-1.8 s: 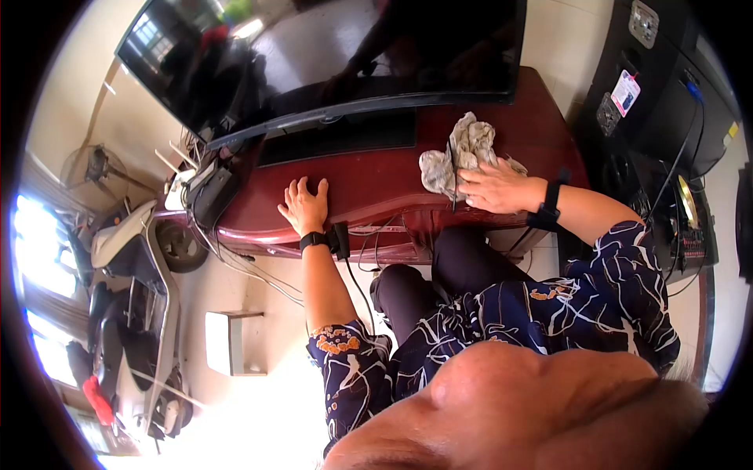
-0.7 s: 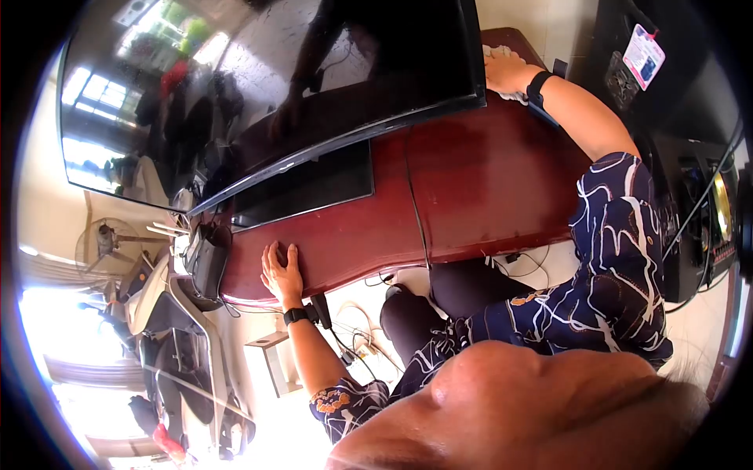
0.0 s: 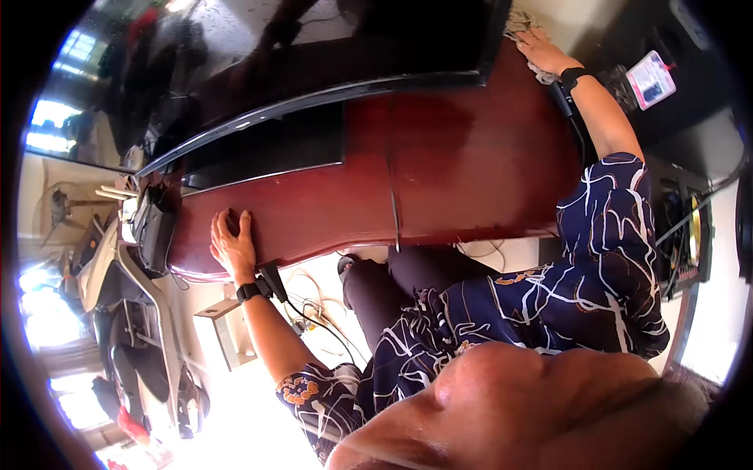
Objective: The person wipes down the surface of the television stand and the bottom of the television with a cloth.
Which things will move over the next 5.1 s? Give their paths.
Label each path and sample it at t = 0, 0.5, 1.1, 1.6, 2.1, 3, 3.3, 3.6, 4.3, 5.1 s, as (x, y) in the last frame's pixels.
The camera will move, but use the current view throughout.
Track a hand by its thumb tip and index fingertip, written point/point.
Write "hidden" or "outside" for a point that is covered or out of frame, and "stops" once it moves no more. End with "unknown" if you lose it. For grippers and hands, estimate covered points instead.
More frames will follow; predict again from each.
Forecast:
crumpled off-white cloth: (526, 33) (551, 117) (556, 163) (474, 191) (452, 200) (425, 105) (423, 103) (447, 148) (321, 189) (338, 130)
left hand: (246, 211)/(226, 208) (246, 205)/(226, 203) (247, 199)/(226, 197) (238, 201)/(222, 202) (305, 269)/(287, 267) (423, 268)/(417, 265) (420, 271)/(417, 273) (418, 270)/(415, 268) (412, 275)/(409, 270) (365, 149)/(349, 113)
right hand: (516, 39)/(515, 27) (552, 121)/(549, 100) (544, 181)/(549, 162) (447, 237)/(443, 213) (437, 251)/(427, 230) (404, 129)/(399, 98) (418, 120)/(403, 100) (432, 130)/(419, 108) (379, 189)/(369, 155) (514, 182)/(530, 157)

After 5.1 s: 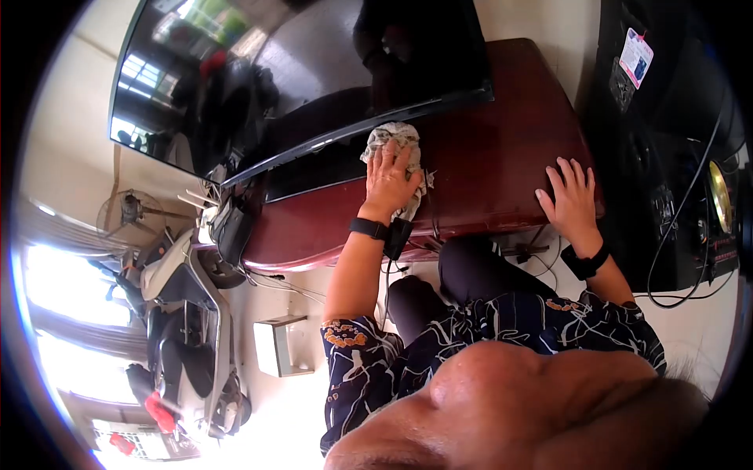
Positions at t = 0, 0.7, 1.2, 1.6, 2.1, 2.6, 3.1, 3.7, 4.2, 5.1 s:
crumpled off-white cloth: (398, 153) (405, 154) (399, 167) (382, 218) (347, 176) (368, 172) (331, 194) (300, 205) (294, 211) (333, 170)
left hand: (418, 168)/(405, 139) (418, 138)/(411, 116) (413, 168)/(408, 155) (393, 206)/(384, 193) (358, 164)/(338, 150) (386, 181)/(373, 161) (329, 181)/(319, 171) (284, 187)/(277, 181) (269, 184)/(261, 182) (353, 161)/(350, 148)

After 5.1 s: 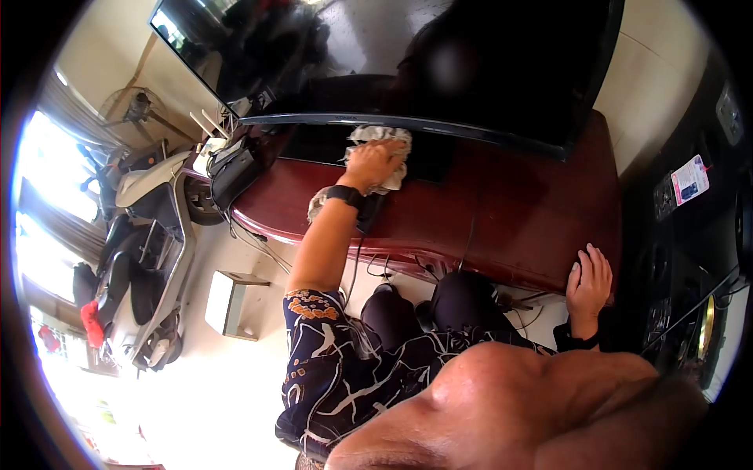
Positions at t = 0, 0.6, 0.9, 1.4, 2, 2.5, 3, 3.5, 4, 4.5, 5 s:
crumpled off-white cloth: (376, 155) (432, 158) (420, 166) (425, 178) (442, 145) (350, 138) (318, 140) (306, 152) (303, 154) (364, 150) (466, 163)
left hand: (403, 155)/(404, 139) (462, 153)/(464, 139) (463, 156)/(462, 139) (456, 176)/(458, 165) (455, 140)/(474, 133) (352, 129)/(368, 117) (310, 128)/(312, 113) (289, 127)/(282, 113) (292, 126)/(274, 118) (368, 139)/(354, 122) (482, 158)/(468, 136)

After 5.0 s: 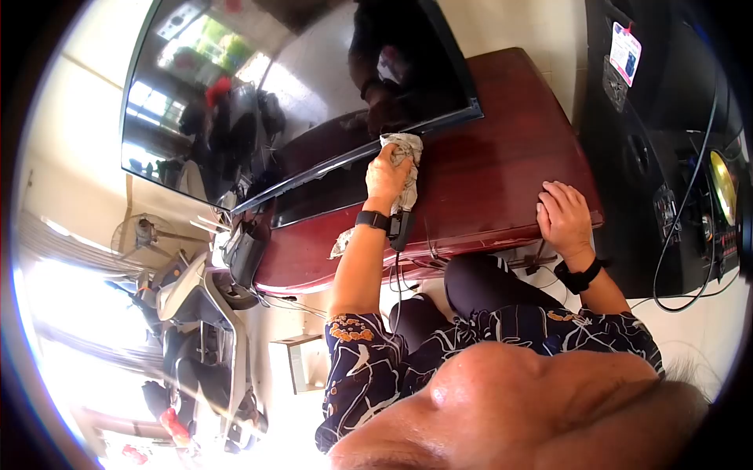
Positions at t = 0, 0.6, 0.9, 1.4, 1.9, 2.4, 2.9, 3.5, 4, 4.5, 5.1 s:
crumpled off-white cloth: (401, 167) (456, 130) (445, 135) (344, 218) (353, 231) (362, 241) (308, 239) (280, 235) (283, 235) (333, 231) (378, 234)
left hand: (411, 156)/(393, 144) (474, 124)/(486, 111) (442, 134)/(451, 123) (329, 213)/(315, 213) (368, 239)/(336, 222) (363, 243)/(350, 234) (300, 239)/(293, 235) (267, 237)/(263, 233) (280, 227)/(268, 231) (342, 225)/(317, 219) (406, 234)/(381, 218)

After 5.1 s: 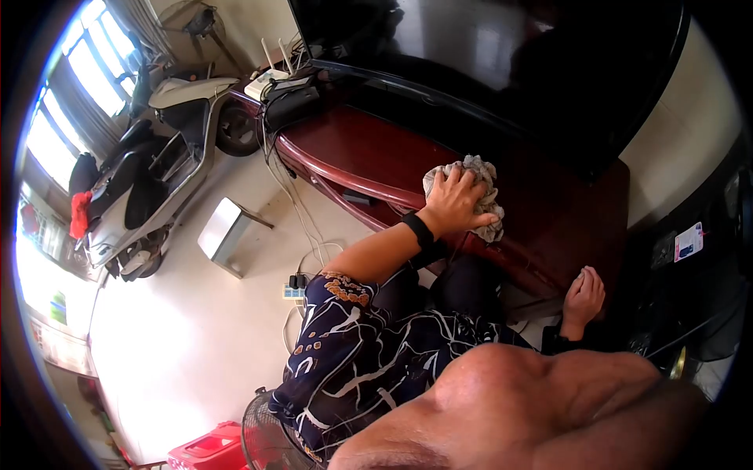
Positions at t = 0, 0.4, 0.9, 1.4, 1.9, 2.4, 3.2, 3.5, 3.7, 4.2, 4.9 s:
crumpled off-white cloth: (468, 194) (431, 195) (355, 157) (348, 136) (335, 134) (357, 149) (472, 191) (475, 190) (474, 192) (476, 191) (515, 185)
left hand: (492, 214)/(481, 185) (435, 216)/(434, 183) (351, 147)/(341, 133) (342, 126)/(332, 114) (325, 130)/(312, 119) (358, 156)/(339, 143) (478, 203)/(474, 180) (482, 205)/(478, 182) (482, 204)/(478, 181) (484, 206)/(479, 184) (517, 174)/(512, 156)

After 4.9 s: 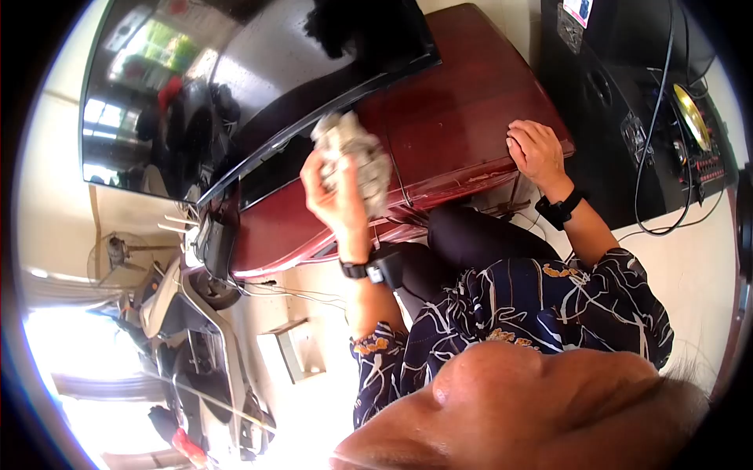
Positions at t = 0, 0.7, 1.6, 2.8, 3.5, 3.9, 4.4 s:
crumpled off-white cloth: (353, 162) (431, 137) (405, 110) (457, 172) (422, 107) (500, 111) (482, 130)
left hand: (342, 155)/(326, 146) (311, 208)/(290, 205) (436, 234)/(435, 236) (438, 232)/(434, 236) (431, 232)/(441, 243) (435, 232)/(438, 244) (440, 229)/(437, 235)
right hand: (514, 136)/(514, 131) (453, 155)/(426, 113) (398, 119)/(397, 79) (471, 170)/(454, 130) (422, 103)/(427, 73) (511, 114)/(514, 83) (486, 147)/(485, 108)

